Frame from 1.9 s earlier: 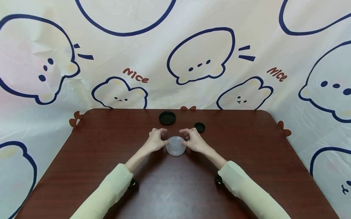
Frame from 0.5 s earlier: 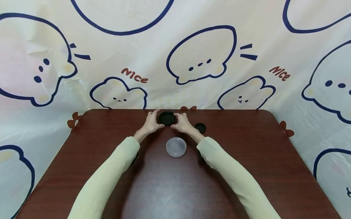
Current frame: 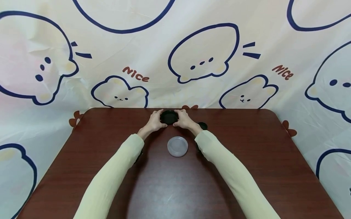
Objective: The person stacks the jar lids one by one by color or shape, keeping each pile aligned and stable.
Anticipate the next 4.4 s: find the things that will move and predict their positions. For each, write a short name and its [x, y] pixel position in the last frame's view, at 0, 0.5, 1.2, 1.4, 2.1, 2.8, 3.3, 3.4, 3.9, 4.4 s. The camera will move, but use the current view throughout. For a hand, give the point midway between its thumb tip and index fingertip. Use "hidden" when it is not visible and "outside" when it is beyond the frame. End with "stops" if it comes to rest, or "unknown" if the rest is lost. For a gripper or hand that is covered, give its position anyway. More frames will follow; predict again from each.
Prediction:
large black jar lid: [169, 117] [170, 118] [170, 119] [171, 120] [173, 123] [174, 124] [177, 125] [178, 125] [180, 126] [185, 127]
left hand: [162, 117] [162, 118] [163, 120] [164, 120] [166, 123] [168, 124] [170, 125] [171, 125] [173, 126] [178, 128]
right hand: [170, 117] [170, 117] [171, 118] [172, 119] [173, 121] [176, 122] [178, 124] [179, 124] [181, 124] [186, 126]

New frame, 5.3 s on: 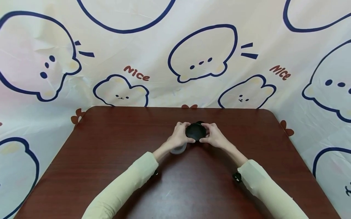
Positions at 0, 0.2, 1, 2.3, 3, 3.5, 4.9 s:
large black jar lid: [196, 132] [198, 134] [209, 143] [208, 146] stops
small black jar lid: [200, 123] [200, 123] [200, 123] [200, 123] [201, 125] [201, 125] [208, 142]
left hand: [189, 132] [191, 134] [202, 142] [197, 126] [196, 125] [196, 126] [205, 142]
right hand: [198, 132] [200, 134] [210, 142] [208, 128] [198, 125] [198, 125] [207, 142]

